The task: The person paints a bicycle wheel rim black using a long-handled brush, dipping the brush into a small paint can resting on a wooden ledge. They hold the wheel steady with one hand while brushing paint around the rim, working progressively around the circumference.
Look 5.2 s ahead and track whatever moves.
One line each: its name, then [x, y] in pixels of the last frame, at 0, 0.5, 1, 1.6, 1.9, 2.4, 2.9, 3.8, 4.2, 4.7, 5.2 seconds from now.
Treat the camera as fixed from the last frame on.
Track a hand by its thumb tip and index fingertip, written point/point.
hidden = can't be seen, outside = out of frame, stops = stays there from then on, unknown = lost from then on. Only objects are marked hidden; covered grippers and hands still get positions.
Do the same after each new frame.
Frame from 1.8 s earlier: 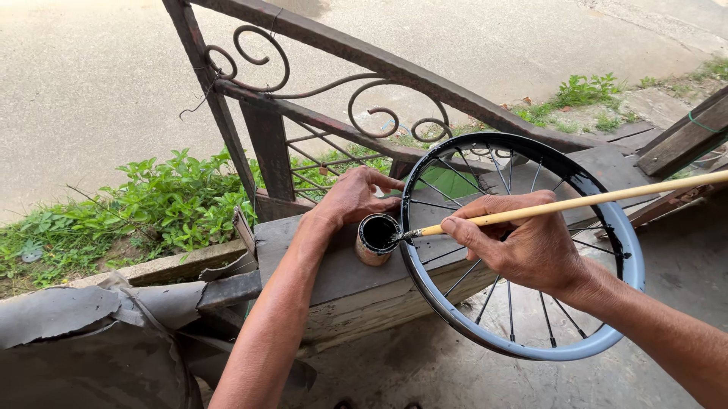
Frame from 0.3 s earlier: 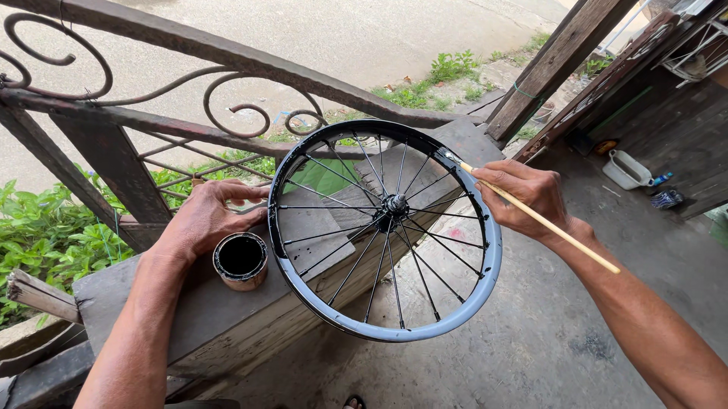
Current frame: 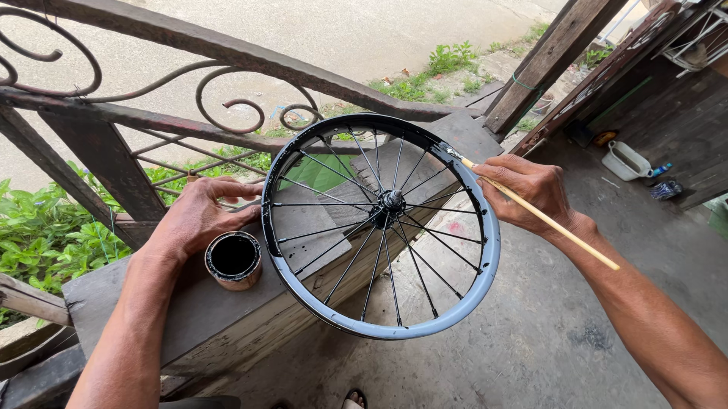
long wooden-handled paintbrush: [527, 207] [540, 227] [553, 246] [530, 218] [505, 212] [511, 225] [529, 241] [490, 213] [491, 213] [492, 193] [496, 153]
right hand: [478, 181]/[474, 166] [495, 200]/[490, 186] [509, 217]/[506, 204] [484, 187]/[479, 175] [467, 181]/[460, 174] [477, 192]/[471, 183] [493, 206]/[486, 196] [464, 182]/[452, 175] [466, 185]/[456, 176] [467, 176]/[462, 170] [452, 156]/[452, 151]

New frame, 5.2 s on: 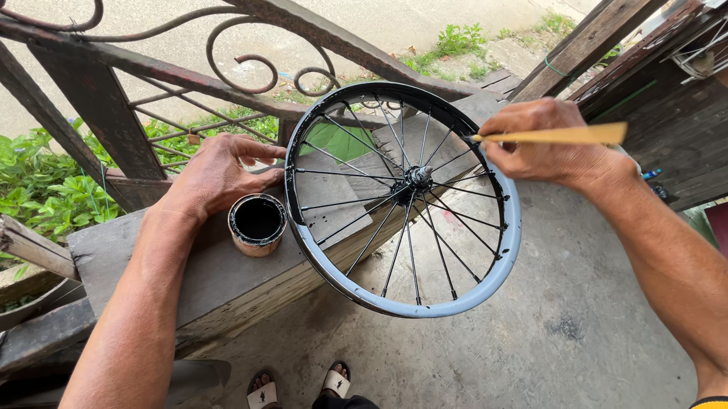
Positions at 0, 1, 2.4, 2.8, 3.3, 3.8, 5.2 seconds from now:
long wooden-handled paintbrush: [532, 136] [515, 110] [557, 174] [551, 182] [548, 184] [539, 181] [581, 214]
right hand: [486, 136]/[485, 131] [469, 127]/[471, 121] [509, 158]/[501, 149] [511, 158]/[500, 151] [505, 162]/[496, 153] [496, 159]/[488, 151] [519, 191]/[515, 175]

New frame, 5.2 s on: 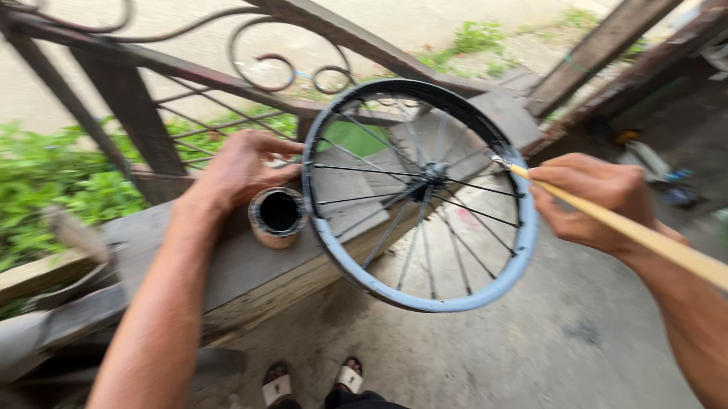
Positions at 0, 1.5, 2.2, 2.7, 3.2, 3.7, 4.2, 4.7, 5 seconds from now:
long wooden-handled paintbrush: [601, 212] [456, 167] [629, 239] [631, 199] [631, 211] [632, 196] [647, 231] [632, 209] [649, 234]
right hand: [537, 189]/[533, 172] [358, 195]/[351, 190] [573, 195]/[569, 185] [560, 165]/[559, 153] [563, 179]/[563, 169] [563, 165]/[562, 154] [574, 195]/[573, 186] [566, 177]/[564, 165] [580, 197]/[577, 187]

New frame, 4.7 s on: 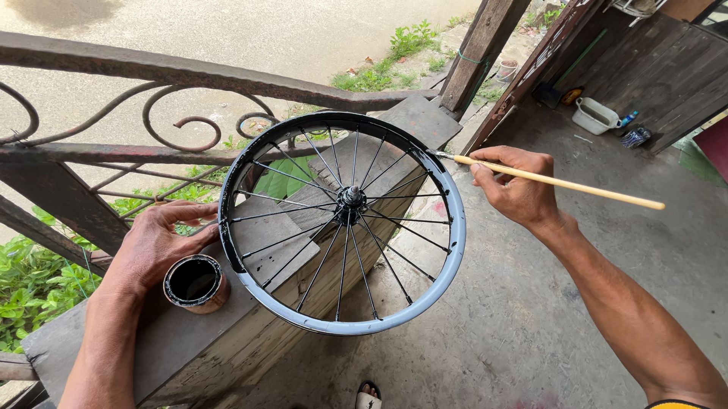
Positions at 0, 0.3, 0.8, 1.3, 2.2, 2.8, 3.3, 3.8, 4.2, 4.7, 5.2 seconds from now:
long wooden-handled paintbrush: [540, 178] [561, 197] [585, 206] [495, 217] [468, 228] [475, 234] [492, 245] [480, 214] [484, 225] [491, 244] [499, 266]
right hand: [476, 164]/[472, 153] [494, 179]/[490, 170] [504, 182]/[500, 173] [455, 185]/[446, 170] [442, 194]/[435, 178] [451, 200]/[447, 190] [462, 206]/[459, 199] [447, 185]/[439, 171] [455, 195]/[448, 180] [463, 209]/[457, 192] [473, 228]/[468, 211]

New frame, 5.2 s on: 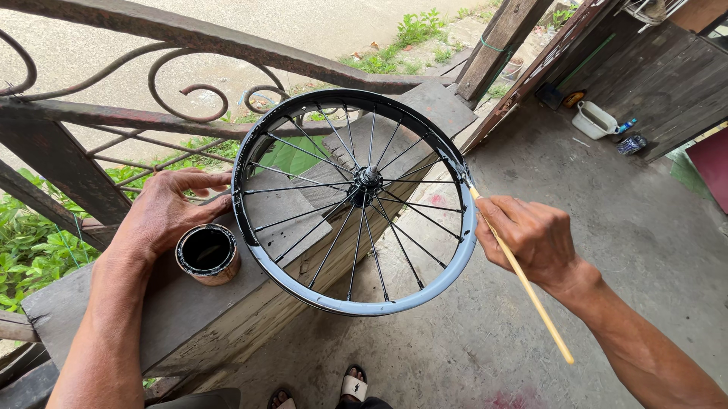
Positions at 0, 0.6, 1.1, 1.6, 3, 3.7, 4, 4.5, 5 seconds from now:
long wooden-handled paintbrush: [510, 257] [495, 212] [500, 223] [473, 183] [492, 227] [495, 229] [505, 221] [513, 191] [521, 205]
right hand: [485, 218]/[482, 200] [467, 179]/[462, 163] [470, 183]/[464, 168] [439, 158]/[433, 144] [468, 196]/[464, 183] [467, 197]/[462, 183] [472, 189]/[467, 176] [469, 180]/[462, 164] [474, 184]/[466, 168]

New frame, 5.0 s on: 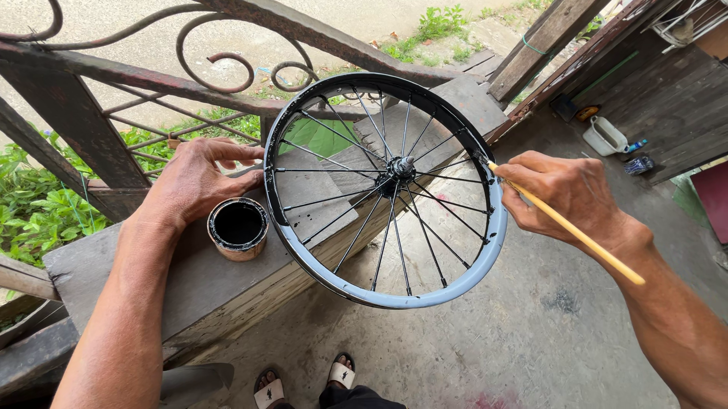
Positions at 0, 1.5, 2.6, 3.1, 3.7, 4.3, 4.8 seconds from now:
long wooden-handled paintbrush: [554, 215] [544, 256] [557, 254] [551, 231] [558, 235] [543, 228] [610, 200]
right hand: [507, 188]/[501, 172] [511, 216]/[510, 201] [516, 214]/[515, 200] [510, 204]/[510, 190] [514, 213]/[515, 200] [504, 204]/[500, 188] [542, 172]/[542, 159]

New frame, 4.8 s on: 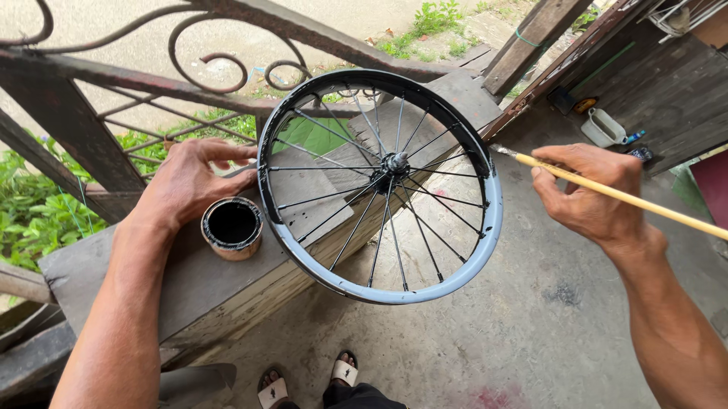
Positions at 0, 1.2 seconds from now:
long wooden-handled paintbrush: [605, 190] [612, 259]
right hand: [536, 164]/[537, 150] [543, 212]/[544, 200]

